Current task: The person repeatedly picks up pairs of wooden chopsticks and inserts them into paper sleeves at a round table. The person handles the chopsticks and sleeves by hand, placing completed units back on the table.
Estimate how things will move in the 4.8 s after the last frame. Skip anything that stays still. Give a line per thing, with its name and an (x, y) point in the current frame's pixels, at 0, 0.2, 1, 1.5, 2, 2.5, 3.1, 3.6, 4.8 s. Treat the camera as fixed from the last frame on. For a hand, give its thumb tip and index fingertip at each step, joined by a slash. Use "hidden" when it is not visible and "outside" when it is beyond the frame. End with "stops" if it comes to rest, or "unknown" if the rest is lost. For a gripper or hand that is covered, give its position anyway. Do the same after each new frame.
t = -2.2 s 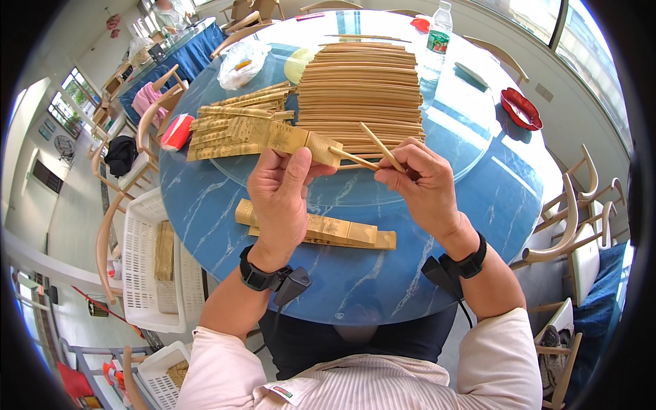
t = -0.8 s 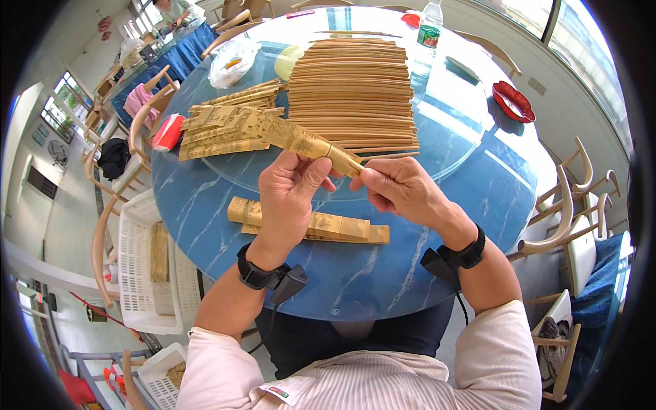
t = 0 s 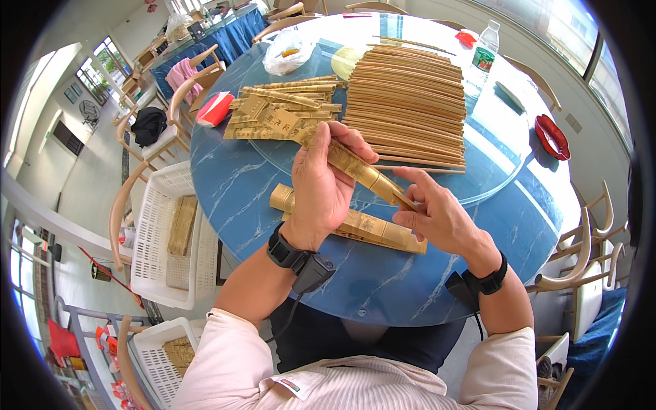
gold paper chopstick sleeve: (330, 151) (287, 136) (313, 149) (343, 131) (292, 100) (280, 95) stops
pair of wooden chopsticks: (406, 202) (379, 179) (387, 188) hidden hidden hidden hidden hidden hidden
gold paper chopstick sleeve: (351, 222) (351, 222) (351, 222) (351, 222) (351, 222) (351, 222) (351, 222) (351, 222) (367, 225)
pair of wooden chopsticks: (415, 167) (415, 167) (415, 167) (415, 167) (415, 167) (415, 167) (394, 169) (416, 184) (408, 198)
left hand: (317, 122)/(345, 131) (260, 109)/(281, 118) (271, 113)/(294, 126) (377, 145)/(382, 145) (324, 107)/(334, 117) (329, 126)/(330, 129) (344, 171)/(339, 164) (374, 169)/(370, 164) (379, 242)/(386, 217)
right hand: (395, 214)/(398, 177) (404, 204)/(401, 203) (411, 204)/(394, 183) (405, 194)/(399, 200) (408, 187)/(405, 197) (419, 176)/(416, 185) (440, 151)/(438, 162) (404, 186)/(409, 173) (403, 217)/(412, 211)

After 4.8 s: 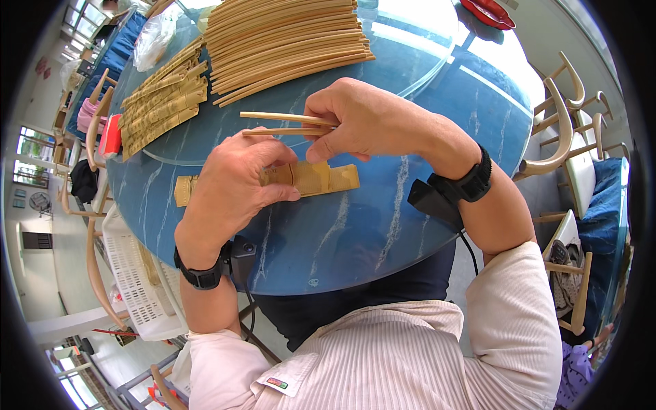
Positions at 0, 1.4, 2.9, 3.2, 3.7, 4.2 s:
gold paper chopstick sleeve: (275, 180) (159, 110) (213, 75) (169, 69) (160, 83) (186, 98)
pair of wooden chopsticks: (322, 125) (274, 82) (298, 146) (268, 127) (255, 104) (265, 131)
left hand: (295, 195)/(289, 164) (196, 105)/(209, 88) (305, 128)/(306, 113) (239, 100)/(246, 98) (230, 94)/(239, 98) (202, 89)/(228, 85)
right hand: (309, 155)/(320, 142) (311, 89)/(313, 91) (289, 157)/(290, 122) (294, 142)/(294, 107) (303, 105)/(317, 124) (297, 135)/(318, 149)

